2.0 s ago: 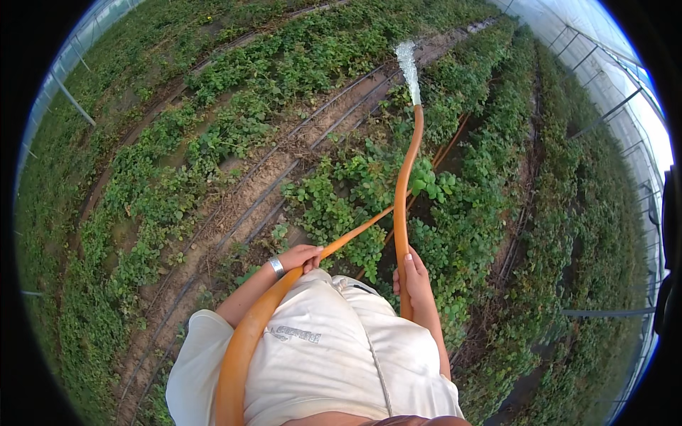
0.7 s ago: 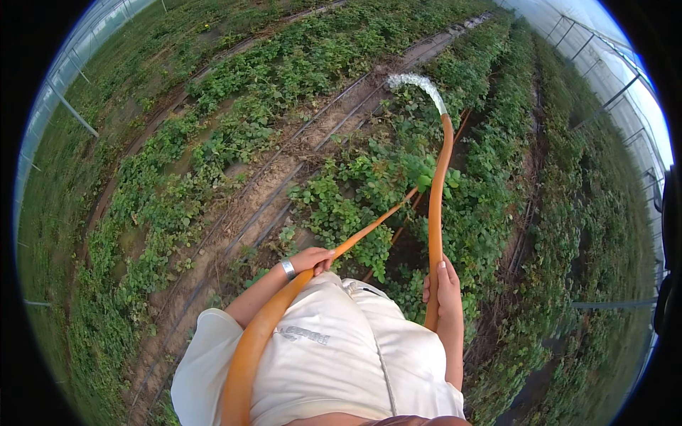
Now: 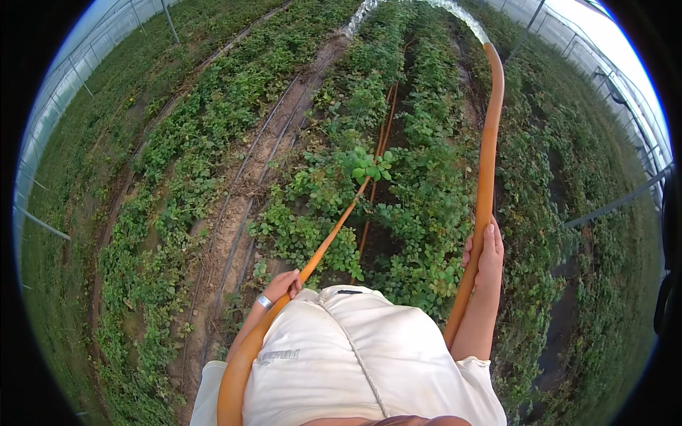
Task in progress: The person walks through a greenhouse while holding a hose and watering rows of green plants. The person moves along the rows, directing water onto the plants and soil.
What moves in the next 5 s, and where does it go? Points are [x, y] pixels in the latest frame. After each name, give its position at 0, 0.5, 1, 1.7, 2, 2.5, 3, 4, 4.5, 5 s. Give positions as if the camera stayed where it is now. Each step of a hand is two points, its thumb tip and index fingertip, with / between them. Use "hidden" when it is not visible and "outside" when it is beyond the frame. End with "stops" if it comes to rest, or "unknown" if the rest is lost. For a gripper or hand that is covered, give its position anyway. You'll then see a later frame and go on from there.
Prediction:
orange garden hose: [486, 181] [506, 228] [523, 237] [545, 241] [536, 257] [518, 276] [516, 282] [529, 252] [509, 265] [504, 266]
left hand: [296, 269]/[298, 286] [326, 269]/[327, 287] [346, 275]/[346, 292] [360, 283]/[359, 300] [364, 284]/[362, 301] [369, 283]/[365, 299] [370, 286]/[366, 302] stops
right hand: [490, 223]/[483, 211] [502, 268]/[500, 260] [519, 276]/[517, 267] [540, 283]/[537, 273] [530, 298]/[527, 288] [509, 321]/[506, 314] [508, 326]/[505, 319] [525, 296]/[522, 285] [505, 309]/[502, 300] [502, 309]/[498, 300]

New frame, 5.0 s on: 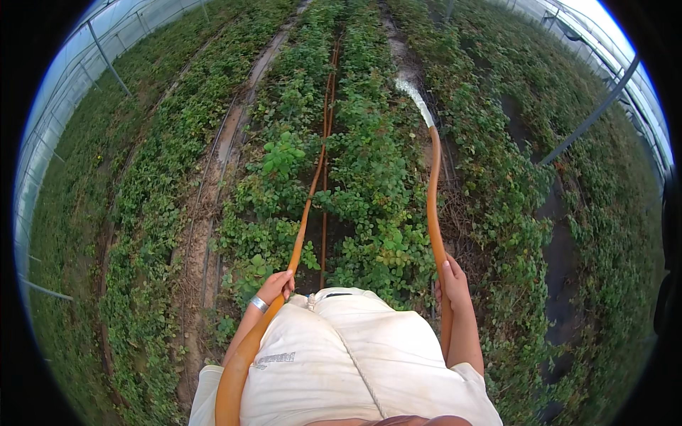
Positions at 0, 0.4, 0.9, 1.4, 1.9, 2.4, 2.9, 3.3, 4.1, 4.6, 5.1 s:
orange garden hose: [433, 213] [448, 194] [445, 254] [414, 362] [418, 409] outside outside outside outside outside outside
left hand: [289, 270]/[291, 286] [288, 272]/[290, 288] [278, 278]/[278, 294] [262, 318]/[260, 331] [274, 380]/[274, 389] outside outside outside outside outside outside
right hand: [445, 263]/[442, 254] [459, 244]/[456, 234] [446, 306]/[446, 295] [409, 401]/[413, 389] outside/[418, 425] outside outside outside outside outside outside

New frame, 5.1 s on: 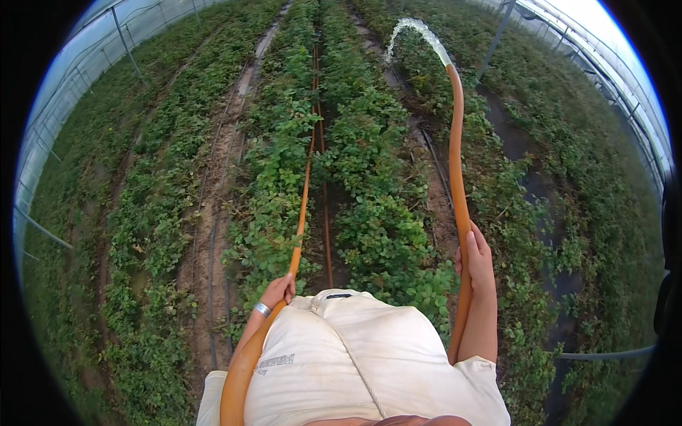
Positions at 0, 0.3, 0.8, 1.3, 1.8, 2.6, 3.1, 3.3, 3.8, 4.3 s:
orange garden hose: [456, 181] [449, 184] [437, 214] [430, 212] [439, 188] [444, 220] [431, 253] [429, 256] [454, 230] [450, 247]
right hand: [470, 231]/[466, 220] [462, 237]/[458, 228] [450, 263]/[448, 256] [447, 265]/[444, 257] [455, 241]/[452, 231] [455, 270]/[453, 263] [440, 304]/[439, 297] [438, 307]/[437, 300] [464, 280]/[462, 272] [457, 303]/[458, 293]

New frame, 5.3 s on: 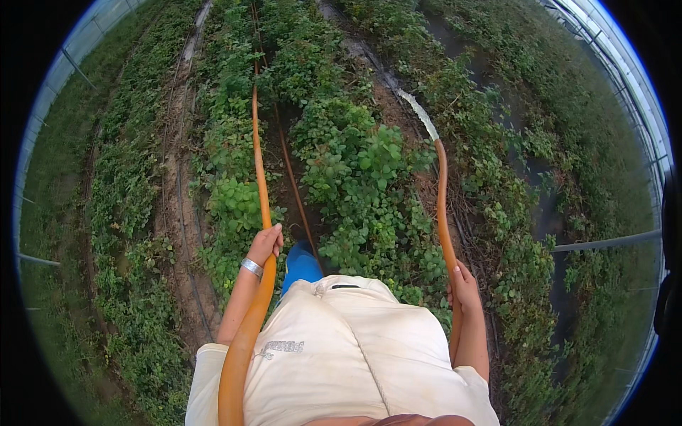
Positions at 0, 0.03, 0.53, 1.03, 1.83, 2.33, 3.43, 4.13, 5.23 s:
orange garden hose: [441, 215] [444, 222] [456, 270] [480, 328] [501, 381] [486, 417] outside outside outside
left hand: [277, 224]/[279, 242] [283, 234]/[285, 253] [295, 309]/[301, 325] [297, 364]/[303, 374] outside outside outside outside outside
right hand: [456, 267]/[453, 260] [458, 273]/[455, 265] [469, 315]/[466, 303] [484, 370]/[484, 350] [501, 398]/[499, 388] outside/[486, 416] outside outside outside

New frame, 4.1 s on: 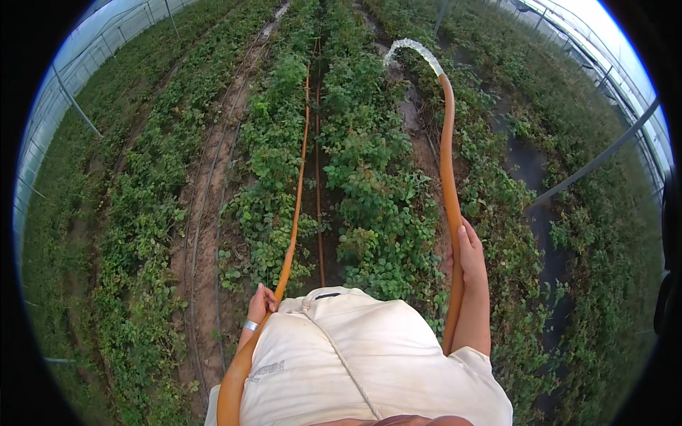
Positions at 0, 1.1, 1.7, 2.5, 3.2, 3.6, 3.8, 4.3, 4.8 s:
orange garden hose: [448, 179] [454, 206] [460, 242] [459, 222] [457, 260] [452, 264] [444, 253] [430, 250] [440, 230]
left hand: [258, 284]/[272, 299] [258, 282]/[271, 300] [265, 275]/[277, 294] [265, 273]/[277, 292] [273, 270]/[284, 290] [274, 268]/[285, 288] [272, 269]/[283, 289] stops
right hand: [461, 227]/[457, 217] [461, 255]/[457, 247] [465, 289]/[465, 283] [469, 273]/[467, 265] [461, 307]/[461, 301] [456, 312]/[456, 306] [451, 301]/[450, 294] [441, 299]/[439, 292] [453, 277]/[452, 271]

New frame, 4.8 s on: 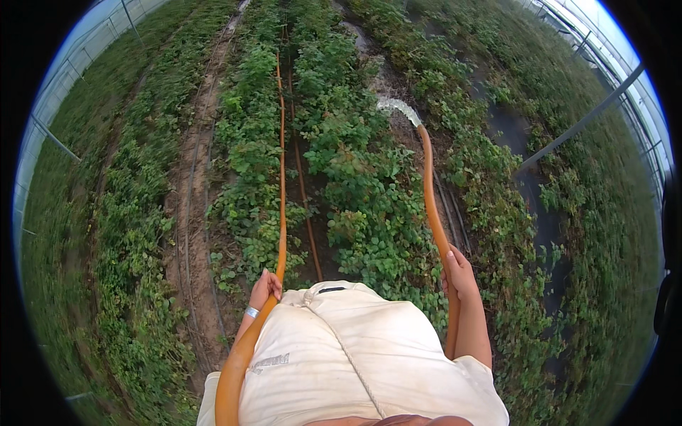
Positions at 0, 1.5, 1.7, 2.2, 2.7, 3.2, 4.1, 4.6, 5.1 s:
orange garden hose: [430, 206] [456, 103] [451, 103] [349, 113] [290, 131] [269, 93] [270, 86] [261, 103] [255, 112]
left hand: [262, 268]/[276, 285] [243, 278]/[263, 294] [244, 277]/[263, 294] [247, 279]/[264, 295] [245, 286]/[263, 300] [235, 295]/[252, 308] [227, 264]/[246, 273] [222, 250]/[242, 259] [214, 245]/[234, 255]
right hand: [449, 252]/[446, 245] [473, 148]/[468, 135] [468, 149]/[464, 137] [375, 155]/[369, 142] [330, 165]/[326, 156] [310, 129]/[305, 120] [295, 109]/[292, 107] [285, 124]/[281, 123] [281, 132]/[279, 132]

